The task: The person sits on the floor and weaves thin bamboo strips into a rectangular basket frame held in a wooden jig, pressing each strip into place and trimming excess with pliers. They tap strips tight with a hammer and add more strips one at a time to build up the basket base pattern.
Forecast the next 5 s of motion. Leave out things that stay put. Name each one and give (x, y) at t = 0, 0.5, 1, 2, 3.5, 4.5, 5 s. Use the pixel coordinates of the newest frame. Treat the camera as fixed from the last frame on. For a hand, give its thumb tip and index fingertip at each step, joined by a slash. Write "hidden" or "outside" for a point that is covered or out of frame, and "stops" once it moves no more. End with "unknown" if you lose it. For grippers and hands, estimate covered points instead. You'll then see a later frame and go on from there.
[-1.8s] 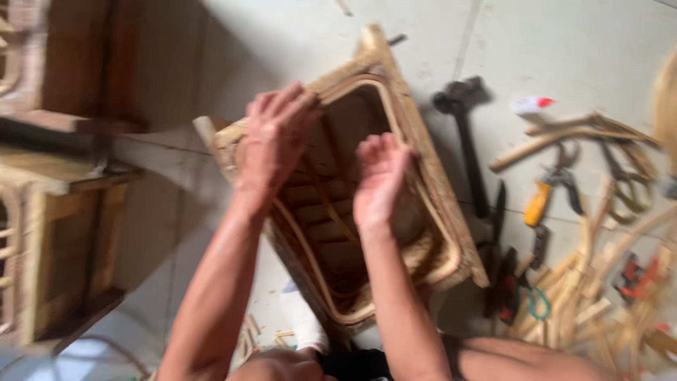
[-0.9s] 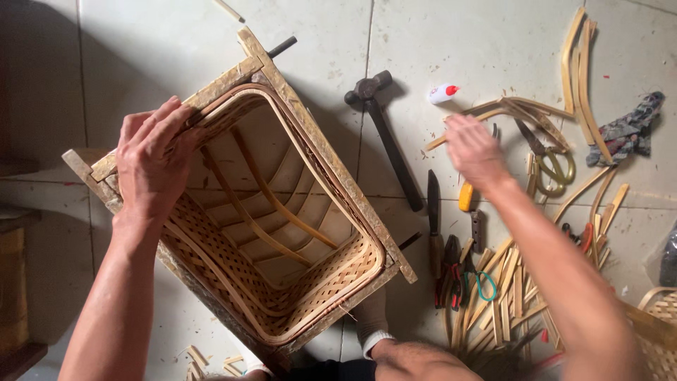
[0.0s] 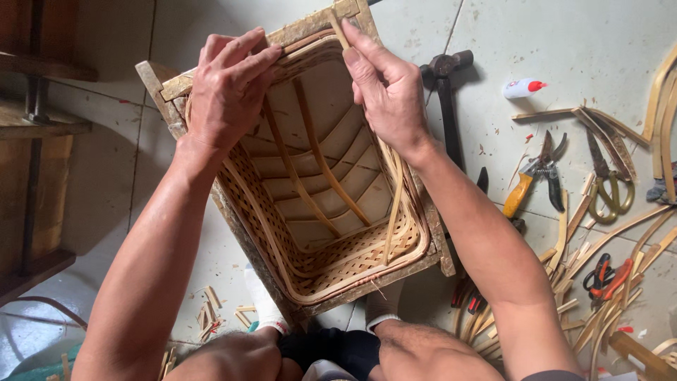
wooden jig with woven basket: (307, 164) (310, 170) (311, 170) (315, 169) (312, 173) (313, 169) (265, 181)
thin bent bamboo strip: (396, 159) (381, 155) (381, 161) (377, 167) (365, 141) (268, 127) (268, 127)
left hand: (271, 72)/(278, 50) (270, 73)/(280, 48) (268, 77)/(300, 42) (270, 61)/(295, 37) (351, 137)/(335, 113) (254, 74)/(222, 74) (140, 182)/(122, 190)
right hand: (347, 59)/(344, 27) (322, 83)/(315, 52) (314, 92)/(308, 65) (302, 77)/(308, 82) (397, 224)/(425, 163) (427, 262)/(442, 222) (447, 143)/(436, 114)

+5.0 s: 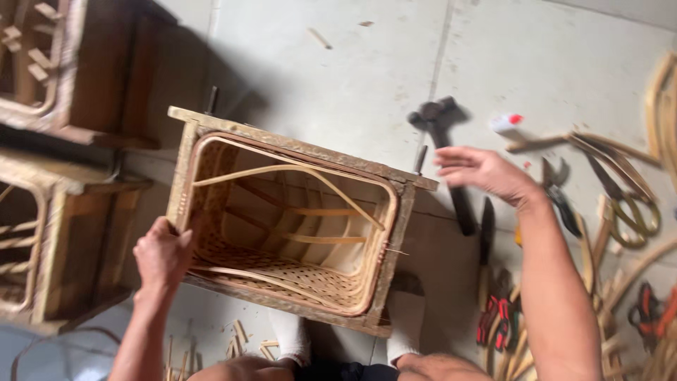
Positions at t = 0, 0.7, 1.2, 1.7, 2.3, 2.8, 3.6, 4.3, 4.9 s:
wooden jig with woven basket: (291, 222) (313, 209) (302, 208) (304, 216) (275, 223) (290, 231) (279, 232) (277, 229) (262, 238)
dark hammer: (446, 153) (490, 144) (202, 227) (234, 167) (415, 223) (458, 267) (445, 252) (467, 240) (434, 241)
left hand: (189, 224)/(174, 231) (216, 233)/(199, 233) (235, 234)/(215, 230) (242, 223)/(219, 216) (220, 243)/(167, 222) (313, 319)/(322, 288) (309, 324)/(316, 282) (326, 264)/(328, 224) (350, 178)/(337, 139)
right hand: (451, 178)/(439, 154) (483, 147)/(487, 146) (213, 229)/(200, 199) (230, 161)/(229, 137) (426, 231)/(432, 211) (459, 262)/(457, 253) (442, 250)/(444, 247) (461, 235)/(463, 229) (429, 244)/(436, 231)

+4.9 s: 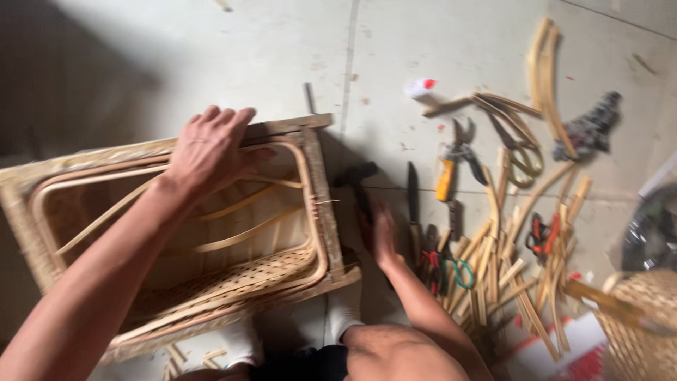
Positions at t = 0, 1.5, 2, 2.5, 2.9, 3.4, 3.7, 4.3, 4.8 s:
wooden jig with woven basket: (180, 238) (238, 215) (224, 227) (225, 231) (225, 230) (217, 232) (219, 231) (225, 229) (191, 238)
dark hammer: (365, 206) hidden (349, 200) stops
red and black pliers: (433, 259) (426, 204) (319, 197) (311, 193) (311, 190) (314, 195) (318, 194) (326, 191) (402, 201)
left hand: (271, 157)/(249, 116) (296, 113)/(291, 109) (300, 121)/(296, 116) (304, 122)/(302, 101) (306, 124)/(302, 118) (298, 126)/(295, 120) (297, 125)/(294, 122) (296, 124)/(298, 113) (288, 161)/(261, 125)
right hand: (361, 211)/(366, 197) (432, 239)/(415, 230) (325, 232)/(313, 204) (318, 220)/(304, 195) (326, 219)/(305, 207) (318, 230)/(301, 207) (323, 226)/(306, 208) (339, 230)/(319, 222) (393, 237)/(389, 237)

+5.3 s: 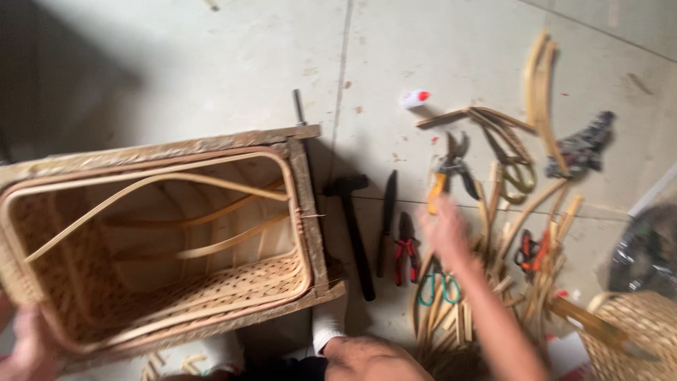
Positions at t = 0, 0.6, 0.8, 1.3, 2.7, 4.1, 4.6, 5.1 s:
wooden jig with woven basket: (159, 243) (200, 214) (194, 207) (175, 218) (166, 207) (179, 239) (172, 241) (190, 219)
dark hammer: (353, 224) (353, 224) (353, 224) (353, 224) (353, 224) (353, 224) (353, 224) (411, 236)
wider bent bamboo strip: (471, 110) (474, 112) (414, 113) (91, 227) (157, 200) (177, 215) stops
left hand: (62, 285)/(20, 283) (86, 281)/(43, 276) (84, 273)/(47, 264) (80, 258)/(31, 258) (85, 264)/(45, 240) (242, 336)/(236, 276) (299, 293)/(293, 270) (262, 307)/(262, 271)
right hand: (421, 210)/(434, 201) (457, 108)/(453, 102) (384, 110)/(377, 73) outside (85, 246)/(69, 240) (314, 244)/(320, 213) (383, 215)/(387, 206) (415, 209)/(415, 209)

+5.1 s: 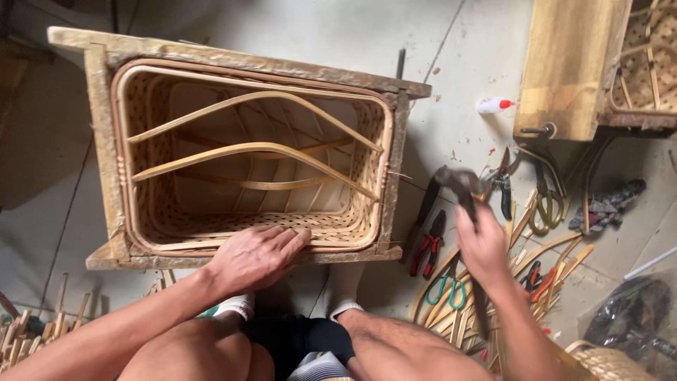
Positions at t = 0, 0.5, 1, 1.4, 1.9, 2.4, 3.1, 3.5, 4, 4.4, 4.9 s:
wooden jig with woven basket: (249, 159) (270, 149) (266, 152) (253, 164) (258, 160) (265, 160) (265, 159) (265, 155) (258, 162) (241, 172) (247, 174)
dark hammer: (473, 235) (416, 252) (433, 243) (437, 223) (426, 234) (400, 238) (399, 287) (405, 274) (407, 245) (387, 264) (387, 264)
left hand: (292, 265)/(303, 230) (301, 253)/(309, 236) (298, 257)/(312, 228) (293, 264)/(306, 234) (266, 261)/(277, 227) (270, 261)/(281, 233) (248, 265)/(283, 241) (252, 260)/(283, 235) (278, 272)/(279, 233) (366, 235)/(361, 227) (384, 229)/(377, 226)
right hand: (460, 215)/(457, 215) (380, 239)/(390, 213) (432, 237)/(436, 221) (422, 215)/(428, 209) (420, 228)/(423, 221) (389, 246)/(401, 227) (392, 292)/(389, 262) (416, 280)/(405, 254) (399, 250)/(411, 229) (412, 247)/(425, 238) (429, 261)/(443, 258)

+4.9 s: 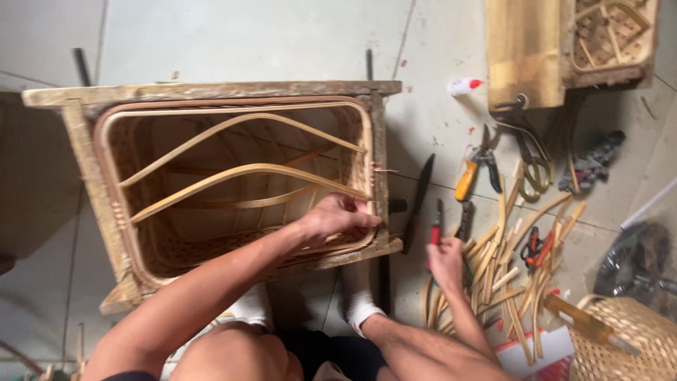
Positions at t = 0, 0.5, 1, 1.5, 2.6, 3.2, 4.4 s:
wooden jig with woven basket: (238, 190) (257, 186) (234, 195) (236, 195) (235, 192) (242, 190) (240, 188)
red and black pliers: (437, 233) (465, 303) (342, 289) (340, 276) (416, 244) (391, 232) (418, 244)
left hand: (379, 220)/(372, 218) (390, 209)/(384, 199) (375, 228)/(362, 220) (373, 233)/(360, 228) (350, 264)/(348, 258) (343, 254)/(345, 252) (262, 292)/(248, 236)
right hand: (431, 243)/(443, 238) (482, 303)/(452, 296) (330, 323)/(318, 288) (334, 294)/(319, 268) (460, 275)/(432, 236) (431, 243)/(435, 227) (409, 255)/(414, 262)

